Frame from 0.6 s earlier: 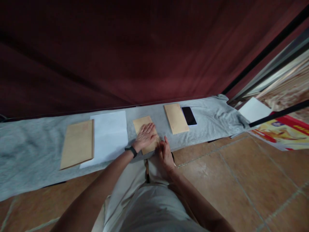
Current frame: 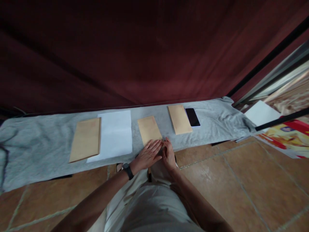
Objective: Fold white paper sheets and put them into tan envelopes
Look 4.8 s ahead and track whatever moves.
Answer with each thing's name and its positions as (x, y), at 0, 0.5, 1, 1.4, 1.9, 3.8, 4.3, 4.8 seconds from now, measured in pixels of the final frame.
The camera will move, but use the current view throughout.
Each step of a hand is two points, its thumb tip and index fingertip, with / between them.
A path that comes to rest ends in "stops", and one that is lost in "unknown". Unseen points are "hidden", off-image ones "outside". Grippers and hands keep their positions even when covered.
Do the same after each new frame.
left hand: (161, 158)/(163, 145) (157, 148)/(157, 136) (158, 129)/(156, 121) (158, 128)/(156, 120) (162, 150)/(162, 138) (152, 147)/(158, 145) (152, 148)/(158, 144) (154, 149)/(158, 147)

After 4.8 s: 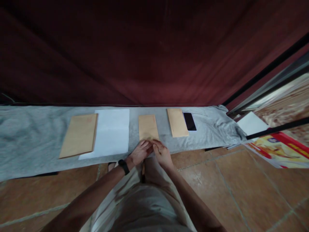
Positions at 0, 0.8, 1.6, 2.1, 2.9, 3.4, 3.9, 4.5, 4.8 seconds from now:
left hand: (150, 151)/(154, 149) (153, 142)/(154, 136) (150, 138)/(147, 129) (148, 139)/(146, 129) (150, 139)/(146, 130) (149, 138)/(147, 130) (145, 138)/(145, 128) (146, 139)/(147, 130) (152, 131)/(154, 125)
right hand: (153, 145)/(149, 140) (154, 153)/(152, 144) (155, 151)/(153, 143) (147, 130)/(147, 125) (142, 128)/(139, 124) (142, 125)/(140, 120) (148, 141)/(146, 132) (149, 161)/(147, 147) (150, 160)/(146, 148)

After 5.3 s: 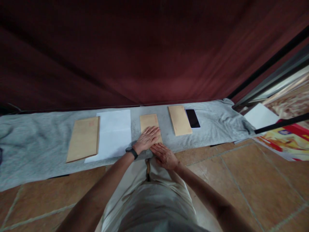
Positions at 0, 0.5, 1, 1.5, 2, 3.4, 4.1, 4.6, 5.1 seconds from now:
left hand: (157, 138)/(160, 131) (155, 155)/(158, 144) (153, 140)/(156, 134) (149, 140)/(145, 141) (149, 147)/(151, 152) (158, 131)/(161, 124) (158, 146)/(161, 138) (158, 152)/(159, 141) (157, 159)/(157, 144)
right hand: (156, 160)/(150, 149) (164, 149)/(162, 143) (163, 141)/(160, 138) (163, 144)/(160, 139) (162, 149)/(159, 140) (159, 152)/(155, 142) (159, 152)/(158, 144) (159, 152)/(157, 144) (161, 155)/(157, 146)

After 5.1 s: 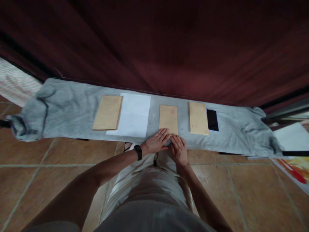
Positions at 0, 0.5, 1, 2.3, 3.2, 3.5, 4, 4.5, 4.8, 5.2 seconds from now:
tan envelope: (168, 121) (169, 122) (168, 121) (169, 122) (190, 121) (187, 122) (197, 117) stops
left hand: (168, 149)/(171, 135) (165, 149)/(168, 135) (165, 149)/(169, 137) (161, 138)/(163, 132) (178, 133)/(175, 131) (187, 140)/(185, 137) (191, 131)/(190, 127) (195, 128)/(191, 123) (193, 128)/(191, 120) (192, 131)/(194, 124)
right hand: (172, 146)/(171, 137) (175, 146)/(174, 136) (174, 147)/(172, 138) (172, 146)/(172, 136) (189, 136)/(184, 138) (190, 139)/(186, 139) (206, 134)/(205, 135) (208, 132)/(210, 132) (208, 131)/(208, 130) (208, 132)/(208, 130)

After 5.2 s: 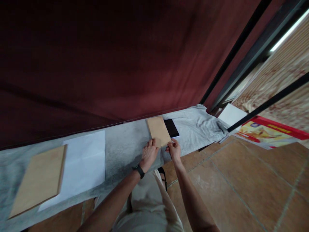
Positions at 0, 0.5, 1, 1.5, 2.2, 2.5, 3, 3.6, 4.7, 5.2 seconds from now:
white paper sheet: (80, 166) (80, 166) (80, 166) (80, 166) (80, 166) (79, 167) (93, 163) (131, 161) (127, 155) (130, 155)
left hand: (157, 148)/(156, 140) (156, 149)/(158, 146) (155, 151)/(159, 146) (134, 162)/(131, 152) (97, 178)/(101, 177) (95, 173)/(96, 176) (114, 170)/(118, 168) (111, 169)/(115, 162) (109, 175)/(110, 166) (119, 181)/(118, 170)
right hand: (169, 142)/(170, 140) (169, 142)/(170, 139) (169, 142)/(171, 140) (171, 145)/(174, 142) (169, 148)/(173, 143) (169, 149)/(172, 143) (148, 157)/(149, 152) (148, 156)/(148, 156) (142, 151)/(144, 143) (138, 164)/(135, 155)

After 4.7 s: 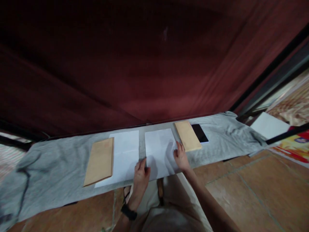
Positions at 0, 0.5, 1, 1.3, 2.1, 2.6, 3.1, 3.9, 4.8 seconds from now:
white paper sheet: (162, 152) (165, 152) (165, 150) (164, 150) (164, 147) (163, 150) (161, 147) (160, 144) (159, 144)
left hand: (147, 168)/(147, 159) (156, 173)/(154, 164) (154, 173)/(158, 165) (157, 173)/(158, 163) (157, 175)/(159, 162) (150, 175)/(154, 174) (151, 161)/(150, 162) (149, 154)/(148, 158) (146, 151)/(146, 153)
right hand: (174, 151)/(175, 143) (170, 162)/(168, 154) (178, 173)/(171, 164) (179, 168)/(170, 163) (181, 167)/(174, 162) (182, 167)/(176, 164) (178, 156)/(177, 158) (175, 148)/(176, 149) (173, 144)/(174, 144)

